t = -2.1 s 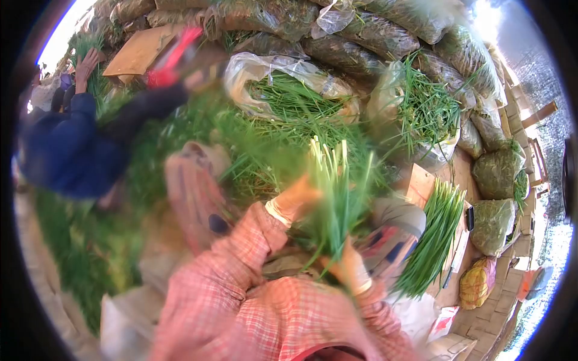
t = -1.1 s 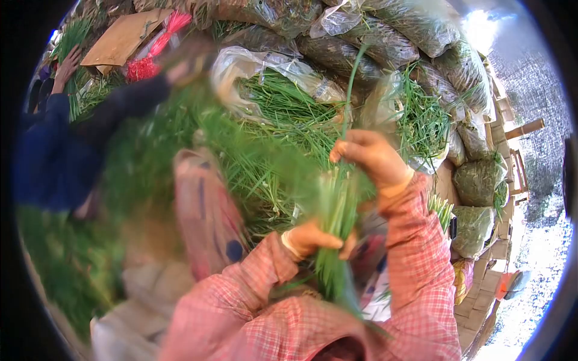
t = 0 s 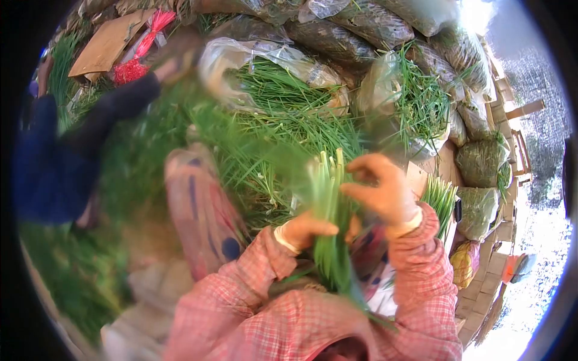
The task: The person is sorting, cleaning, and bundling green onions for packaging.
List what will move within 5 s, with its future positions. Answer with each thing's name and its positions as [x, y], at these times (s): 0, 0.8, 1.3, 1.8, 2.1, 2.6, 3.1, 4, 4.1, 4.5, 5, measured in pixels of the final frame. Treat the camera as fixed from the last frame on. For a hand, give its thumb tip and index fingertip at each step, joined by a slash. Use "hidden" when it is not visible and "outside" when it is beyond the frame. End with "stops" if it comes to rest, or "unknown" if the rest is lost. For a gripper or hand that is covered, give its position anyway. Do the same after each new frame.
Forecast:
bunch of green onions: [331, 218] [327, 218] [329, 220] [328, 220] [337, 226] [329, 243] [265, 118] [213, 211] [243, 270] [283, 216] [354, 163]
left hand: [335, 233]/[360, 212] [329, 231]/[357, 194] [332, 223]/[354, 202] [335, 222]/[347, 211] [333, 233]/[359, 207] [333, 216]/[345, 203] [137, 144]/[145, 147] [33, 239]/[40, 232] [39, 255]/[45, 245] [182, 136]/[162, 123] [354, 302]/[368, 292]
right hand: [352, 184]/[356, 168] [429, 135]/[428, 137] [347, 189]/[350, 192] [440, 77]/[443, 77] [323, 84]/[302, 72] [304, 205]/[288, 204] [449, 178]/[439, 172] [283, 268]/[294, 260] [268, 271]/[280, 262] [361, 282]/[355, 266] [387, 246]/[309, 233]

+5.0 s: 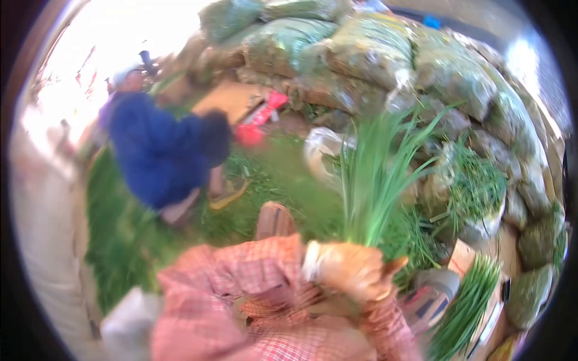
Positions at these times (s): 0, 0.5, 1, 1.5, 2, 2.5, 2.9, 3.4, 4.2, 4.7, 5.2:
bunch of green onions: [372, 194] [438, 221] [403, 214] [382, 204] [364, 221] [344, 218] [348, 203] [331, 206] [319, 174] [495, 303] [490, 301]
left hand: [365, 285]/[375, 277] [365, 298]/[374, 255] [359, 286]/[361, 275] [351, 274]/[353, 258] [363, 270]/[365, 261] [345, 254]/[350, 252] [345, 253]/[357, 242] [324, 224]/[343, 227] [322, 206]/[331, 208] [437, 293]/[446, 284] [505, 263]/[504, 255]
right hand: [393, 251]/[349, 234] [393, 252]/[399, 243] [370, 264]/[370, 250] [396, 226]/[398, 222] [421, 216]/[414, 218] [380, 269]/[381, 262] [409, 267]/[405, 264] [354, 294]/[350, 279] [396, 280]/[406, 268] [455, 276]/[459, 255] [480, 327]/[500, 309]

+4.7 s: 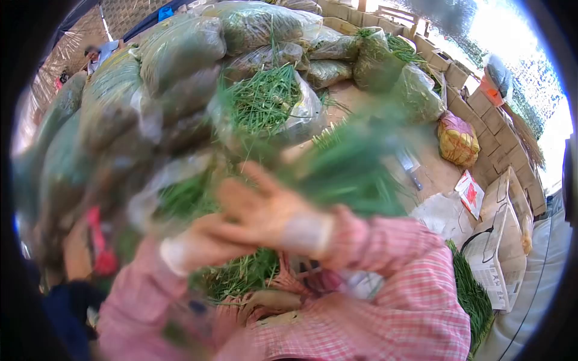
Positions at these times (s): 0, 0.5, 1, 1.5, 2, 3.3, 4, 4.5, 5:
bunch of green onions: [339, 176] [357, 162] [350, 150] [356, 161] [345, 147] hidden hidden hidden hidden
open plastic bag of green onions: [176, 194] [176, 194] [176, 194] [176, 194] [176, 194] [180, 200] [114, 230] [175, 347] [208, 343]
left hand: [249, 251]/[255, 231] [323, 128]/[319, 123] [345, 139]/[348, 147] [353, 155]/[336, 164] [356, 139]/[345, 140] [148, 219]/[142, 231] [81, 276]/[76, 272] outside outside
right hand: [246, 221]/[210, 216] [378, 186]/[377, 154] [349, 160]/[353, 145] [365, 136]/[369, 128] [345, 136]/[350, 130] [229, 167]/[237, 159] [164, 155]/[162, 157] [139, 275]/[140, 274] [200, 193]/[202, 192]

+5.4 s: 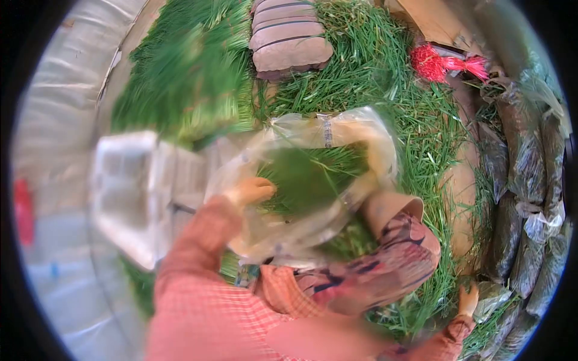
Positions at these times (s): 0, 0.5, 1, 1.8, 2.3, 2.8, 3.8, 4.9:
bunch of green onions: hidden hidden hidden hidden hidden hidden [252, 184] [394, 192]
left hand: [270, 191]/[269, 189] [258, 142]/[256, 138] [268, 181]/[268, 168] [256, 168]/[253, 162] [259, 164]/[256, 159] [262, 169]/[261, 165] [241, 205]/[253, 209] [327, 299]/[325, 254]
right hand: [463, 286]/[471, 282] [329, 170]/[336, 159] [276, 218]/[277, 219] [299, 209]/[303, 208] [349, 171]/[348, 159] [475, 236]/[477, 233] [288, 200]/[294, 203] [327, 280]/[350, 237]

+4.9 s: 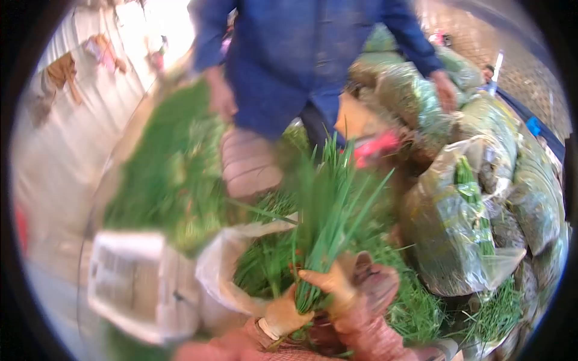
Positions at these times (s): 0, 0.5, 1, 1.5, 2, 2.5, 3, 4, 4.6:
bunch of green onions: [321, 230] [473, 284] [458, 310] [459, 303] [443, 316] [457, 321] [445, 316] [444, 319] [495, 306]
left hand: [313, 314]/[301, 285] [397, 360]/[416, 333] [477, 288]/[476, 277] [468, 278]/[465, 271] [465, 273]/[475, 251] [436, 292]/[448, 265] [473, 279]/[475, 262] [484, 273]/[471, 288] [521, 283]/[513, 281]
right hand: [299, 275]/[305, 256] [441, 330]/[443, 306] [426, 353]/[424, 333] [424, 349]/[419, 332] [423, 347]/[427, 327] [433, 351]/[439, 329] [415, 350]/[415, 333] [410, 355]/[414, 335] [442, 332]/[449, 324]

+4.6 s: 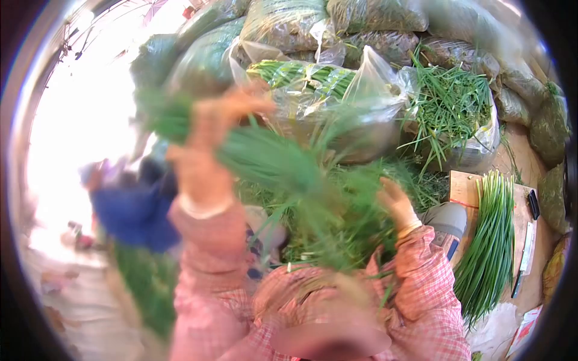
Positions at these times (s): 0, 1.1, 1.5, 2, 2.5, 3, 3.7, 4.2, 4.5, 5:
bunch of green onions: [266, 161] [262, 170] [247, 170] [179, 166] [231, 218] [254, 258] [257, 248] [239, 256] [263, 254] [265, 252]
left hand: [245, 110]/[269, 110] [183, 129]/[203, 125] [170, 136]/[183, 151] [100, 114]/[104, 137] [149, 156]/[153, 181] [188, 239]/[192, 245] [187, 260]/[192, 266] [172, 259]/[181, 271] [193, 270]/[197, 275] [205, 275]/[210, 281]
right hand: [379, 194]/[383, 177] [302, 212]/[304, 208] [334, 211]/[337, 213] [360, 221]/[346, 202] [268, 241]/[254, 230] [304, 251]/[303, 253] [277, 205]/[277, 180] [253, 219]/[259, 215] [273, 188]/[276, 195] [279, 213]/[279, 203]

